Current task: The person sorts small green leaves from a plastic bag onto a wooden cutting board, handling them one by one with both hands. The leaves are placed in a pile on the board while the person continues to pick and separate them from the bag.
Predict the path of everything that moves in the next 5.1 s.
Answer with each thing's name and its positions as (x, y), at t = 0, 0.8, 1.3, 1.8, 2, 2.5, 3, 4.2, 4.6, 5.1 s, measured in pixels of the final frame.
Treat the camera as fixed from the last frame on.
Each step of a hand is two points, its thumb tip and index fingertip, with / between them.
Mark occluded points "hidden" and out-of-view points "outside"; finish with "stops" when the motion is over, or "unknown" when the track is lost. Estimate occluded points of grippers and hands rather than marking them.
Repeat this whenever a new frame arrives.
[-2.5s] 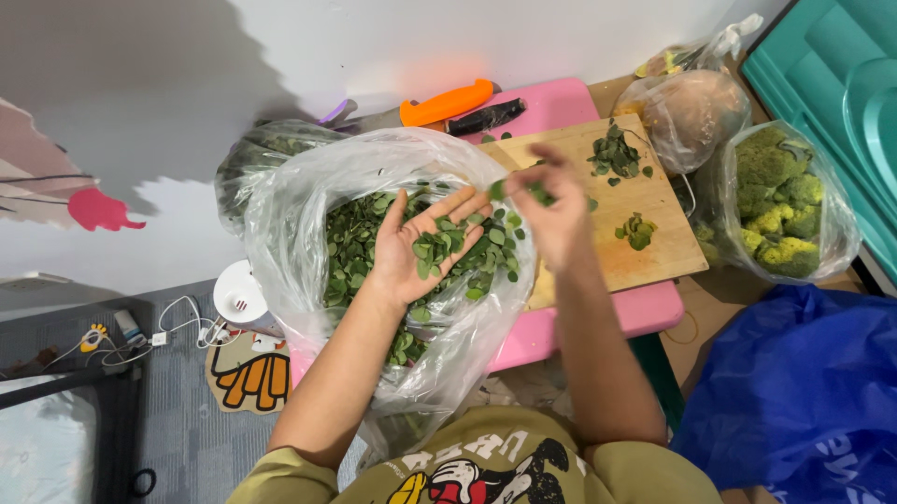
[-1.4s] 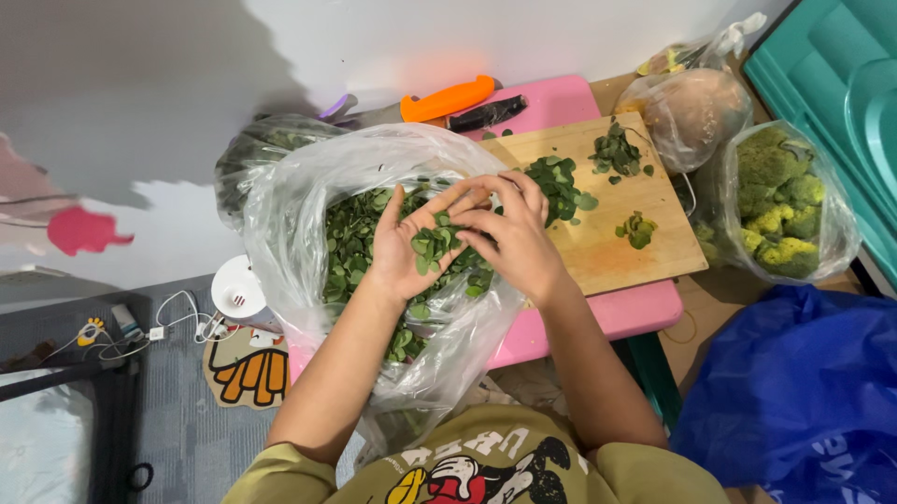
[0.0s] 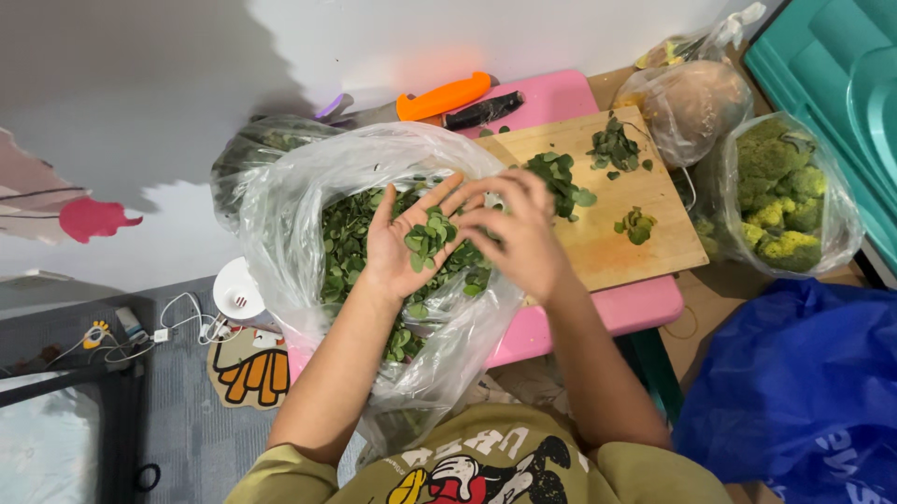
right hand: (467, 236)/(466, 226) (461, 233)/(460, 222) (548, 181)/(553, 174) (545, 189)/(549, 182) (484, 223)/(486, 209) (461, 241)/(458, 225) (466, 234)/(461, 221) (461, 239)/(464, 227) (461, 240)/(460, 227) (509, 207)/(512, 197)

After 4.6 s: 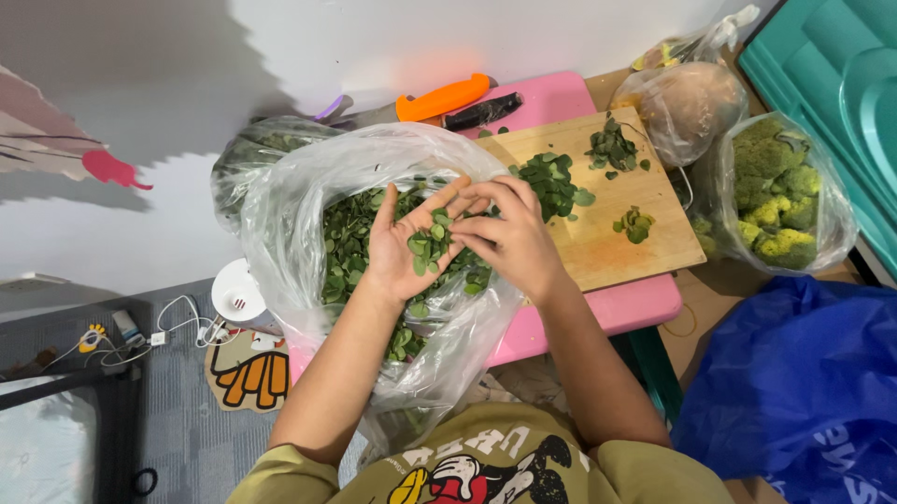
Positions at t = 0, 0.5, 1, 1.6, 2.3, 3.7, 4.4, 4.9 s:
single small green leaf: hidden hidden hidden (459, 225) (606, 223) stops
right hand: (459, 240)/(458, 227) (507, 206)/(509, 197) (471, 241)/(472, 229) (470, 242)/(471, 229) (630, 197)/(633, 175) (496, 219)/(498, 217) (455, 245)/(457, 229) (452, 233)/(448, 221)

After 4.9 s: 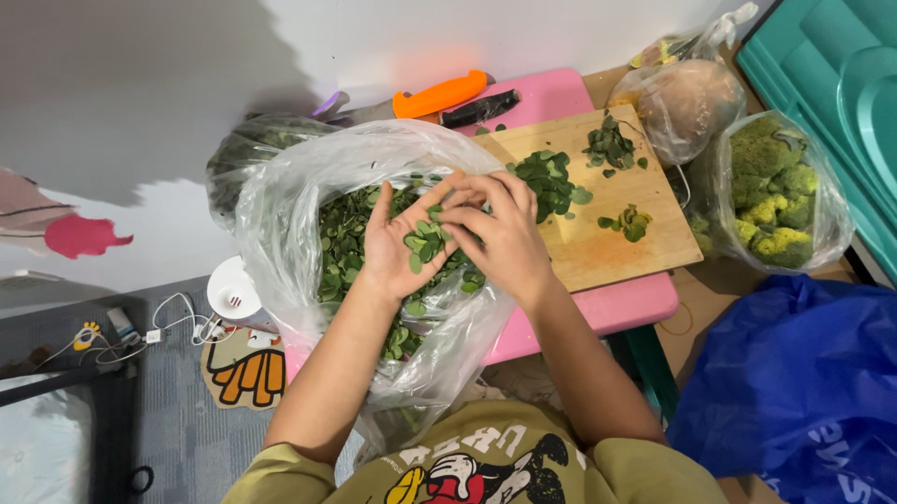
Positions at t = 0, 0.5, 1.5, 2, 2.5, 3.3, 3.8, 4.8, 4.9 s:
left hand: (383, 180)/(458, 176) (386, 183)/(457, 185) (382, 180)/(454, 170) (377, 181)/(448, 166) (379, 179)/(450, 166) (376, 179)/(447, 165) (374, 180)/(445, 165) (378, 178)/(454, 165) (378, 180)/(453, 168)
right hand: (452, 232)/(447, 219) (431, 233)/(436, 225) (467, 228)/(470, 222) (451, 250)/(449, 235) (486, 211)/(485, 205) (544, 186)/(548, 184) (479, 223)/(477, 215) (431, 264)/(432, 249) (434, 259)/(435, 249)

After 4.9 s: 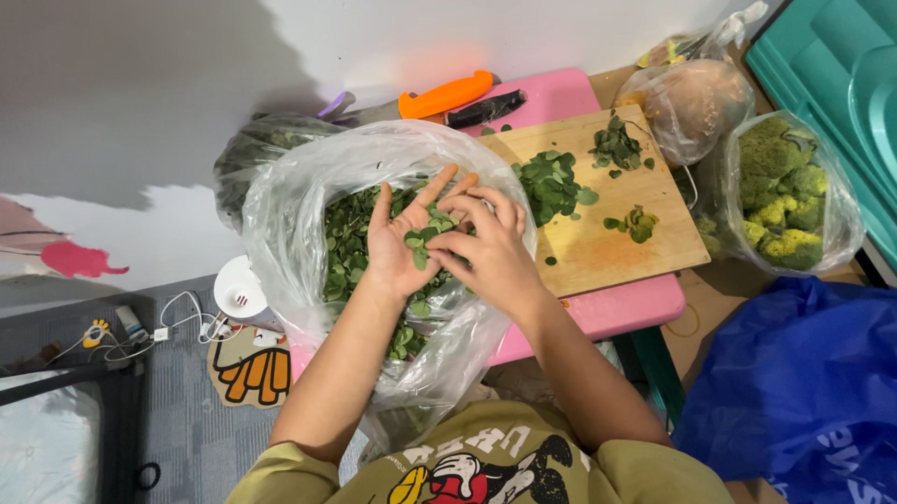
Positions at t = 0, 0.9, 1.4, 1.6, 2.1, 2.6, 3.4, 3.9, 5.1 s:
right hand: (436, 258)/(437, 249) (542, 182)/(546, 176) (447, 247)/(444, 228) (441, 250)/(436, 229) (452, 228)/(452, 214) (462, 217)/(465, 205) (625, 152)/(629, 147) (558, 179)/(557, 164) (432, 225)/(435, 214)

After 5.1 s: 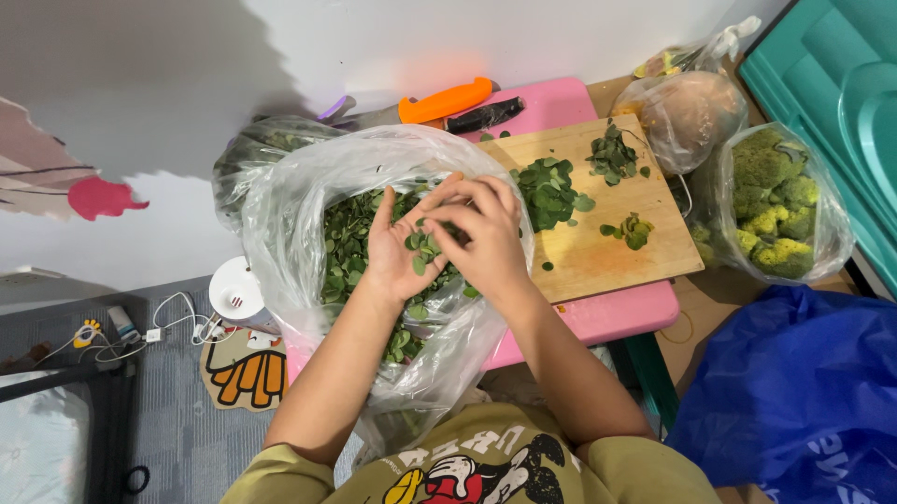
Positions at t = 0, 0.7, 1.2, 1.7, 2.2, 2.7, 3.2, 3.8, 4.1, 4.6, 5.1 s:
right hand: (433, 228)/(436, 216) (535, 183)/(536, 176) (535, 192)/(536, 182) (444, 248)/(439, 230) (442, 232)/(448, 223) (520, 194)/(530, 194) (507, 208)/(510, 198) (434, 238)/(437, 226) (462, 218)/(463, 205) (559, 186)/(564, 175) (474, 225)/(477, 212)

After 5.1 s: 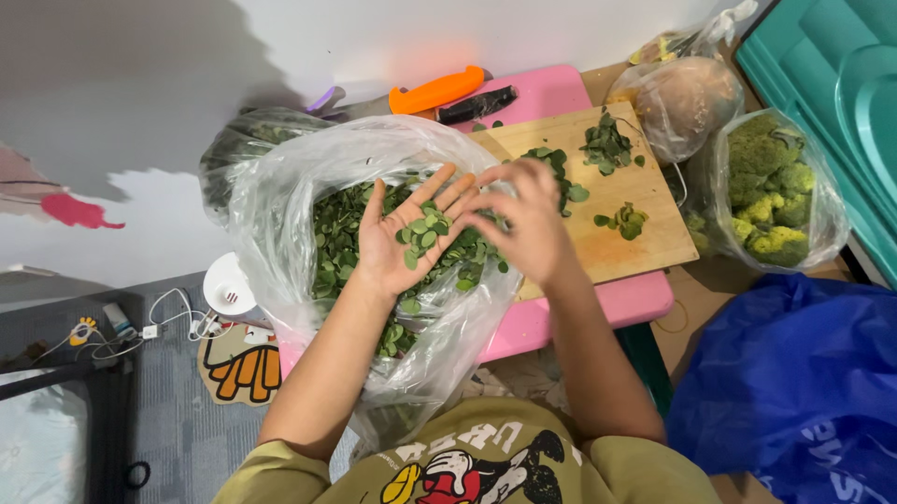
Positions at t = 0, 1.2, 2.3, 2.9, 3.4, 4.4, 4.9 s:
right hand: (472, 219)/(475, 207) (552, 173)/(560, 161) (422, 238)/(425, 226) (571, 155)/(568, 153) (512, 189)/(512, 178) (488, 203)/(482, 198) (549, 180)/(552, 175)

